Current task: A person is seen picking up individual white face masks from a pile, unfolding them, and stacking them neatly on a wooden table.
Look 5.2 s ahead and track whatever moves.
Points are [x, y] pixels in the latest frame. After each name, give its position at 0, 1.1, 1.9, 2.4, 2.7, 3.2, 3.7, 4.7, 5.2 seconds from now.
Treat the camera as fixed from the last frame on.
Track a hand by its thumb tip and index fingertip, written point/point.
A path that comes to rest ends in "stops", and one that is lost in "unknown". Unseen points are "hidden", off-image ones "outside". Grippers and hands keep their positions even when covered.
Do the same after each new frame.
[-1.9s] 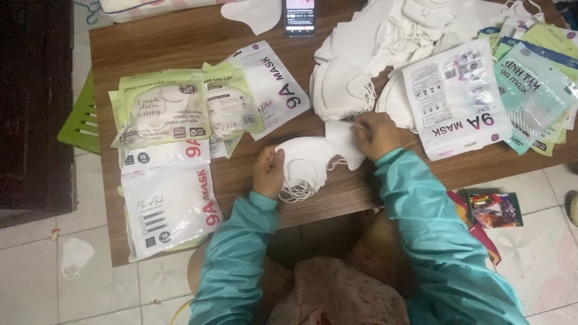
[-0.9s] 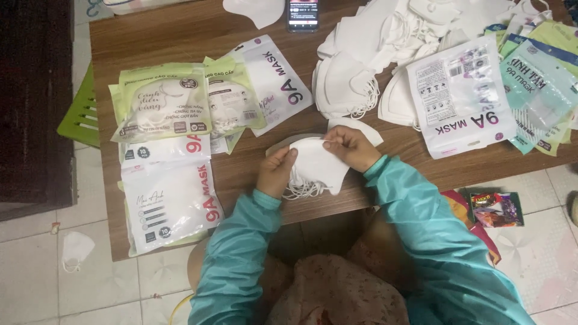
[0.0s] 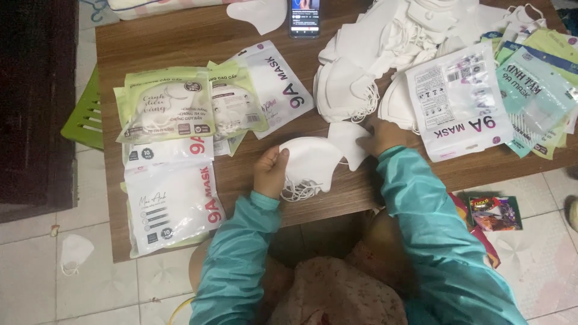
stack of white face masks: [309, 165] [314, 166] [286, 151] [299, 156] [302, 164] [301, 164] [301, 164] [297, 168] [307, 165]
small pile of white face masks: hidden hidden [307, 154] [335, 154] [341, 146] stops
white face mask: [350, 142] [314, 159] hidden hidden hidden hidden hidden hidden hidden
white face mask: hidden hidden hidden hidden hidden [342, 139] [340, 139] [327, 158] [309, 162]
left hand: [285, 151]/[290, 146] [291, 150]/[295, 146] [256, 145]/[254, 132] [290, 154]/[288, 145] [295, 157]/[294, 151] [292, 159]/[292, 151] [292, 160]/[294, 152] [294, 153]/[296, 154] [293, 155]/[293, 153]
right hand: [362, 140]/[367, 130] [325, 146]/[328, 145] [303, 178]/[313, 173] [343, 137]/[347, 126] [349, 144]/[359, 117] [356, 125]/[358, 119] [348, 141]/[352, 123] [335, 144]/[338, 134] [338, 136]/[343, 128]

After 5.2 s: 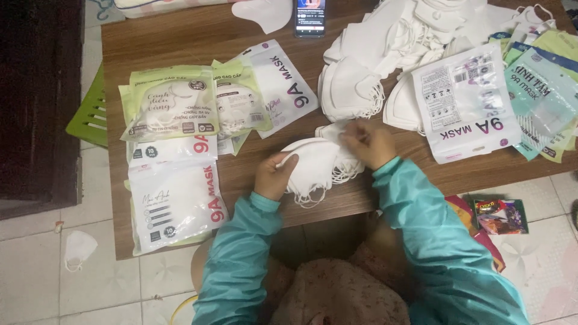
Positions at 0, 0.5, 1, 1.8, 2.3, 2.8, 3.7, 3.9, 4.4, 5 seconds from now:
stack of white face masks: [311, 166] [310, 168] [302, 163] [315, 171] [315, 171] [315, 171] [300, 163] [300, 164] [297, 163] [312, 169]
white face mask: hidden [346, 138] [359, 120] [319, 166] hidden hidden hidden hidden hidden hidden
white face mask: hidden hidden hidden hidden hidden hidden [342, 144] [342, 144] [353, 129] [321, 164]
left hand: [296, 156]/[296, 154] [297, 156]/[297, 153] [288, 151]/[287, 150] [299, 155]/[303, 160] [297, 155]/[301, 160] [297, 154]/[302, 159] [282, 149]/[285, 152] [282, 150]/[286, 153] [279, 149]/[283, 151] [289, 147]/[297, 155]
right hand: [342, 138]/[347, 129] [357, 140]/[365, 118] [384, 109]/[389, 108] [328, 150]/[330, 143] [350, 146]/[360, 121] [352, 144]/[354, 130] [349, 148]/[360, 123] [347, 149]/[358, 126] [372, 114]/[375, 108] [330, 146]/[332, 142]

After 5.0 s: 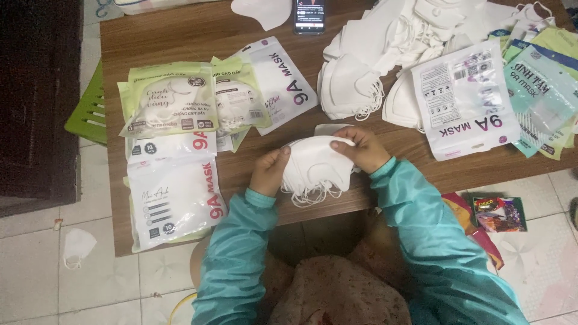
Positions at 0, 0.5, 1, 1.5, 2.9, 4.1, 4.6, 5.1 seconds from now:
stack of white face masks: [312, 167] [314, 168] [317, 169] [301, 167] [309, 166] [311, 164] [310, 159] [300, 157]
left hand: [289, 145]/[296, 153] [287, 147]/[296, 154] [292, 146]/[300, 156] [281, 145]/[291, 151] [297, 149]/[294, 148] [300, 148]/[296, 137] [309, 156]/[308, 141] [297, 152]/[301, 142]
right hand: [330, 144]/[331, 140] [331, 146]/[332, 128] [324, 148]/[325, 133] [351, 125]/[355, 114] [352, 133]/[351, 124] [316, 150]/[315, 143] [312, 153]/[313, 137] [346, 141]/[352, 119]

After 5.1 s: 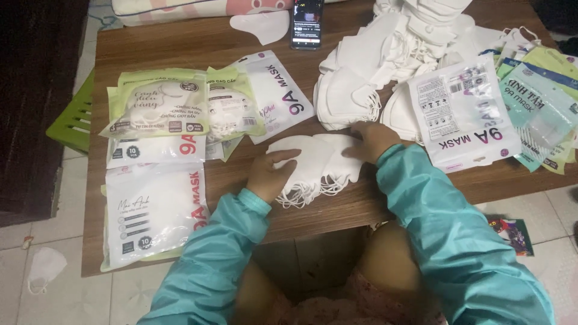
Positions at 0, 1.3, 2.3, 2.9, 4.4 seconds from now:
white face mask: hidden [342, 152] [312, 161] [307, 160] hidden
left hand: [296, 160]/[300, 151] [300, 157]/[299, 155] [298, 147]/[297, 151] [297, 147]/[294, 150] [293, 145]/[296, 150]
right hand: [346, 153]/[352, 132] [351, 142]/[352, 133] [321, 146]/[321, 140] [345, 153]/[349, 135] [327, 145]/[328, 141]

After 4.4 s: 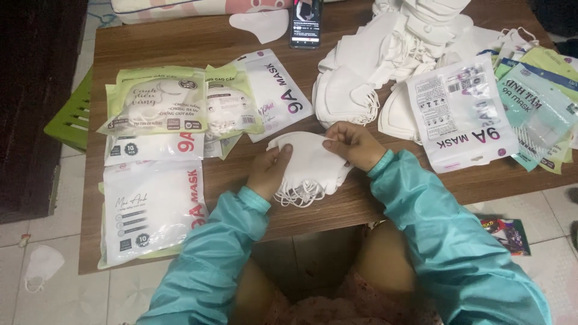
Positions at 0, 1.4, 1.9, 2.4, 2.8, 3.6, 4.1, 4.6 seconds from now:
white face mask: hidden [343, 143] [323, 146] [311, 159] [307, 158] hidden hidden hidden
white face mask: hidden hidden hidden hidden [343, 153] [347, 136] [330, 146] [315, 163]
right hand: [325, 144]/[326, 140] [358, 128]/[359, 118] [340, 132]/[340, 129] [320, 147]/[322, 147] [344, 143]/[350, 139] [361, 129]/[361, 117] [340, 137]/[342, 135] [318, 151]/[318, 145]

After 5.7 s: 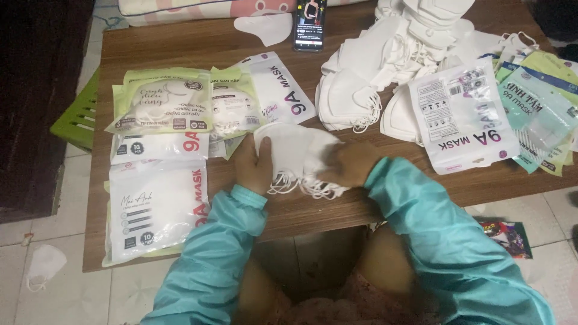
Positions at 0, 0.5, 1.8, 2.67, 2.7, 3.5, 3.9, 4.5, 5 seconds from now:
stack of white face masks: [284, 153] [292, 163] [283, 161] [292, 164] [292, 164] [286, 162] [298, 171] stops
small bundle of white face masks: [323, 167] [343, 160] [345, 171] stops
white face mask: hidden hidden [326, 142] [294, 159] [294, 159] hidden hidden hidden hidden
white face mask: hidden hidden hidden [340, 153] [340, 153] [333, 136] [311, 164] [302, 164] [302, 164]
left hand: [264, 134]/[269, 135] [276, 145]/[262, 119] [275, 140]/[275, 137] [282, 142]/[285, 142] [282, 143]/[285, 143] [276, 141]/[281, 141] [286, 143]/[291, 144] [286, 145]/[292, 148] [285, 145]/[293, 151]
right hand: [318, 176]/[331, 165] [346, 152]/[350, 128] [341, 126]/[343, 120] [343, 157]/[344, 133] [342, 157]/[343, 134] [344, 127]/[346, 119] [318, 153]/[318, 150] [329, 153]/[331, 145] [344, 162]/[346, 137]

